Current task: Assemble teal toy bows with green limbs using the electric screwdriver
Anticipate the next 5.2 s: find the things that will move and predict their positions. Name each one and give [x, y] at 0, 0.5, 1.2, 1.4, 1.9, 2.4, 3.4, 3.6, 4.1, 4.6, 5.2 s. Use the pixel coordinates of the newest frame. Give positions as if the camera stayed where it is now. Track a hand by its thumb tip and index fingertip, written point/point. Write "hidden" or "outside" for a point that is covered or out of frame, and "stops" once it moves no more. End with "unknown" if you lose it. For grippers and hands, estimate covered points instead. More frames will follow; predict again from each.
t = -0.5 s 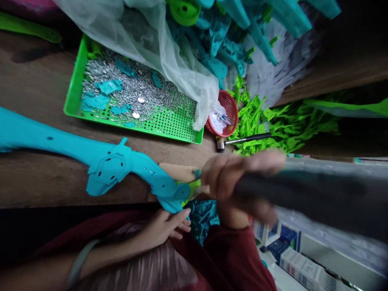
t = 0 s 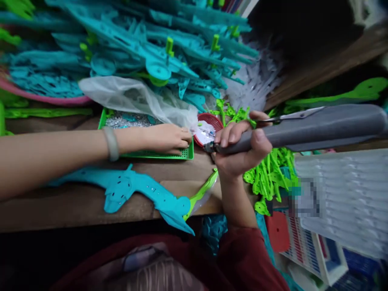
teal toy bow with green limbs: [120, 187] [120, 187] [120, 187] [120, 187] [120, 187] [120, 187] [120, 187] [120, 187] [124, 181] [128, 181] [127, 182]
grey electric screwdriver: [300, 129] [290, 157] [252, 138] [225, 122] [285, 146] [275, 145] [220, 124] [219, 125] [270, 127] [286, 268] [262, 187]
left hand: [184, 148]/[181, 149] [207, 178]/[197, 176] [175, 146]/[185, 141] [168, 172]/[182, 168] [191, 120]/[193, 120] unknown
right hand: [261, 125]/[255, 115] [255, 165]/[255, 142] [228, 129]/[231, 123] [206, 122]/[209, 118] [240, 134]/[250, 120] [237, 136]/[244, 125] [196, 122]/[200, 117] [195, 123]/[200, 118] [225, 129]/[223, 127] [227, 240]/[229, 212] unknown

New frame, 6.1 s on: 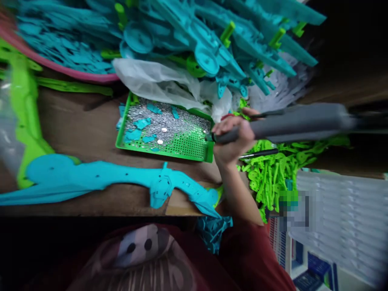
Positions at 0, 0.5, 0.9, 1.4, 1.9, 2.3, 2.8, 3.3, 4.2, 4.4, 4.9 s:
teal toy bow with green limbs: hidden hidden hidden [159, 202] [164, 205] [128, 220] [126, 222] [127, 219] [138, 213] [154, 212] [182, 193]
grey electric screwdriver: [285, 125] [260, 196] [233, 190] [271, 174] [282, 140] stops
right hand: [242, 120]/[248, 113] [111, 238]/[127, 178] [87, 241]/[86, 209] [166, 248]/[141, 197] unknown

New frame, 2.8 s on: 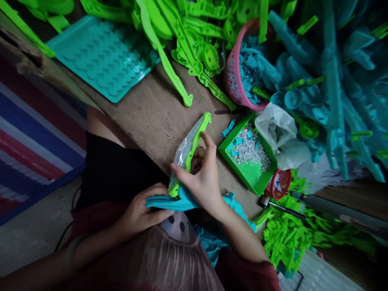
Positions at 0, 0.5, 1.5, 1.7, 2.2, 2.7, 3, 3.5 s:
teal toy bow with green limbs: [197, 204] [196, 202] [204, 201] [216, 208] [225, 204] [240, 210] stops
grey electric screwdriver: [350, 222] [350, 222] [350, 222] [350, 222] [350, 222] [356, 191] [350, 212] [348, 212]
left hand: [171, 210]/[172, 199] [171, 211]/[176, 201] [177, 203]/[178, 193] [179, 207]/[180, 190] [172, 181]/[172, 179] [250, 186]/[249, 177] [254, 184]/[252, 187] [253, 183]/[259, 182]
right hand: [171, 166]/[199, 132] [175, 160]/[199, 132] [175, 188]/[173, 163] [188, 199]/[186, 186] [354, 245]/outside [334, 201]/[351, 171] [345, 214]/[363, 198] [348, 212]/[358, 202]

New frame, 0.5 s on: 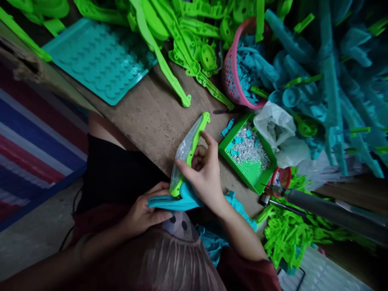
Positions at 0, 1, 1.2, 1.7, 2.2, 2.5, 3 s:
teal toy bow with green limbs: [197, 202] [205, 200] [217, 207] [226, 203] [241, 209] stops
grey electric screwdriver: [336, 213] [336, 213] [336, 213] [336, 213] [348, 184] [346, 206] [344, 205]
left hand: [172, 212]/[177, 202] [178, 204]/[179, 193] [180, 208]/[181, 190] [173, 181]/[173, 179] [250, 185]/[249, 176] [255, 183]/[252, 186] [254, 181]/[260, 180]
right hand: [175, 161]/[199, 132] [175, 189]/[173, 164] [188, 199]/[187, 187] [355, 241]/outside [334, 198]/[351, 168] [346, 210]/[364, 195] [348, 209]/[359, 198]

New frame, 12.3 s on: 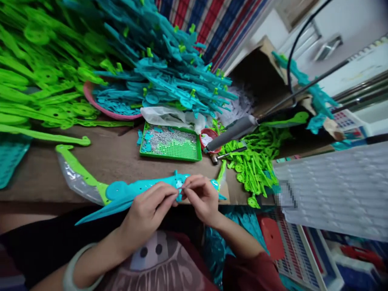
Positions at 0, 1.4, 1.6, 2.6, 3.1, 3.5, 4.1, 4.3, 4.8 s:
teal toy bow with green limbs: [176, 184] [178, 179] [177, 180] [178, 185] [175, 187] [178, 187] [164, 204] [158, 204] [163, 205]
small hammer with black handle: [229, 154] [229, 154] [229, 154] [252, 173] [235, 193] [228, 192] [80, 155] [85, 144] [106, 180]
left hand: [176, 195]/[180, 199] [183, 195]/[186, 192] [194, 201]/[202, 193] [209, 200]/[217, 196] [206, 199]/[211, 197] [201, 205]/[206, 198] [145, 214]/[149, 200] stops
right hand: [184, 194]/[185, 194] [208, 179]/[203, 180] [226, 157]/[224, 158] [248, 174]/[246, 165] [234, 194]/[230, 183] [226, 195]/[220, 182] [81, 158]/[59, 144] [81, 157]/[63, 145] [115, 188]/[93, 179]

